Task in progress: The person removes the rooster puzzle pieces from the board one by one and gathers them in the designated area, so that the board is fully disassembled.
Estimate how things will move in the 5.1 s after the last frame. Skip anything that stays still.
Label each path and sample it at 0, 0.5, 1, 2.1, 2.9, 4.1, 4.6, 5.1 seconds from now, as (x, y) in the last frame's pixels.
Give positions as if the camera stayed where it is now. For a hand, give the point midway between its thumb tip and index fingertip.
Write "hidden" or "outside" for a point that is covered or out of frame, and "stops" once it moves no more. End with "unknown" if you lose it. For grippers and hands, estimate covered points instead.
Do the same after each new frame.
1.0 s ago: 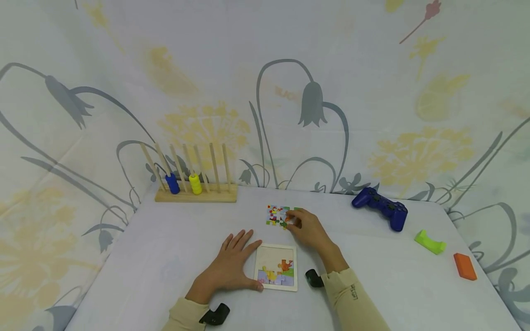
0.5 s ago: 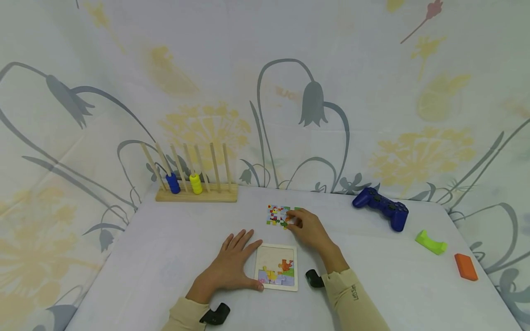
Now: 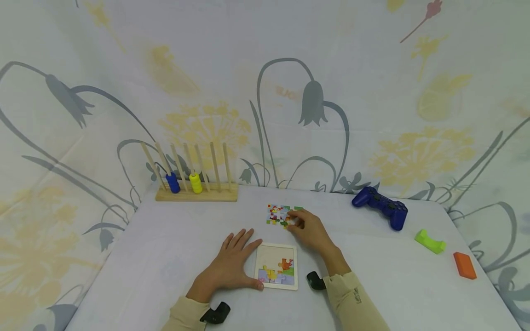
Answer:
orange puzzle piece: (286, 265) (286, 265) (286, 264) (286, 265) (285, 265) (299, 233) (298, 224) (298, 221)
right hand: (289, 220) (292, 240) (287, 259) (286, 266) (288, 267) (304, 234) (303, 225) (304, 219)

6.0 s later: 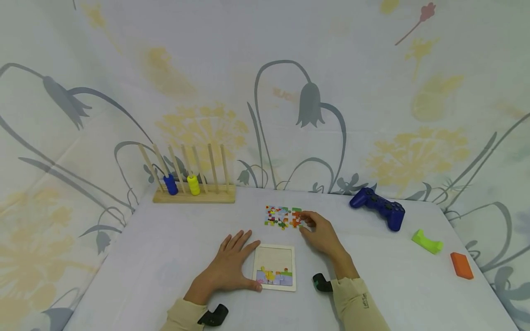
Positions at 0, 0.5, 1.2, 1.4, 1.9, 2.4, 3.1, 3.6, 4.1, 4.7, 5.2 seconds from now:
purple and yellow corner puzzle piece: (262, 276) (262, 276) (262, 276) (262, 276) (262, 276) (262, 274) (262, 275) (262, 275) (262, 275) (262, 273) (268, 261)
right hand: (302, 220) (302, 220) (301, 229) (298, 233) (269, 259) (263, 274) (264, 275) (266, 275) (266, 276) (266, 273) (271, 259)

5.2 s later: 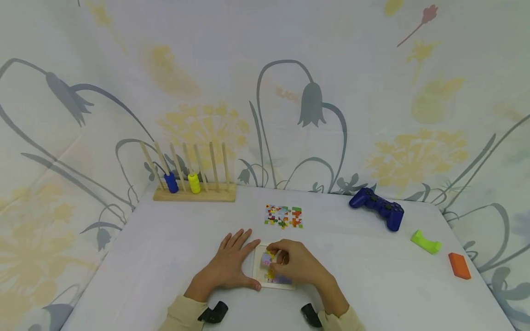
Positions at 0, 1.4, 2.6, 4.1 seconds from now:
purple and yellow corner puzzle piece: (267, 259) (271, 231) stops
right hand: (271, 258) (275, 232) (273, 231) (272, 280)

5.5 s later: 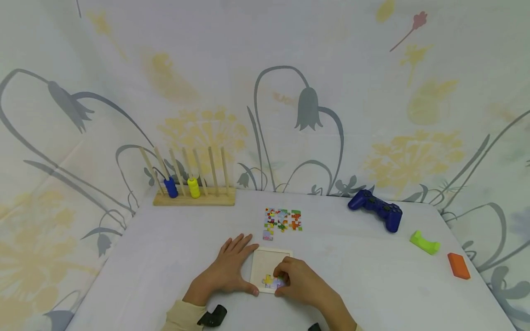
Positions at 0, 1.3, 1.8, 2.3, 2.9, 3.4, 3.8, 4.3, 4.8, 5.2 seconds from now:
yellow and lavender edge puzzle piece: (272, 281) (270, 281) (268, 284) (268, 283) (267, 283) (271, 275) (281, 251) (281, 235) stops
right hand: (276, 285) (276, 283) (275, 284) (273, 287) (271, 287) (275, 277) (285, 253) (286, 238) stops

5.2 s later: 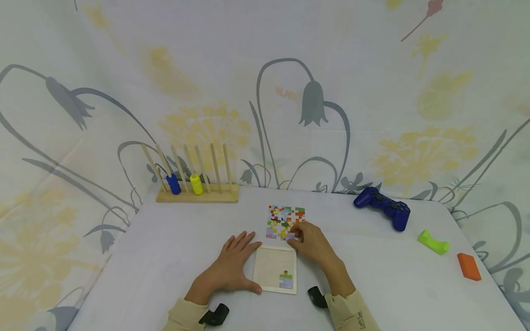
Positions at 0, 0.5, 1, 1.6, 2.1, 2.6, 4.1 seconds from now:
right hand: (291, 237) (291, 236) (296, 238) (291, 262) (288, 280) stops

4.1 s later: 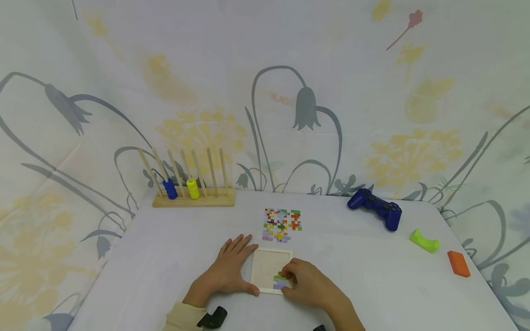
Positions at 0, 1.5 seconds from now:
green and blue corner puzzle piece: (281, 282) (297, 236)
right hand: (283, 283) (301, 237)

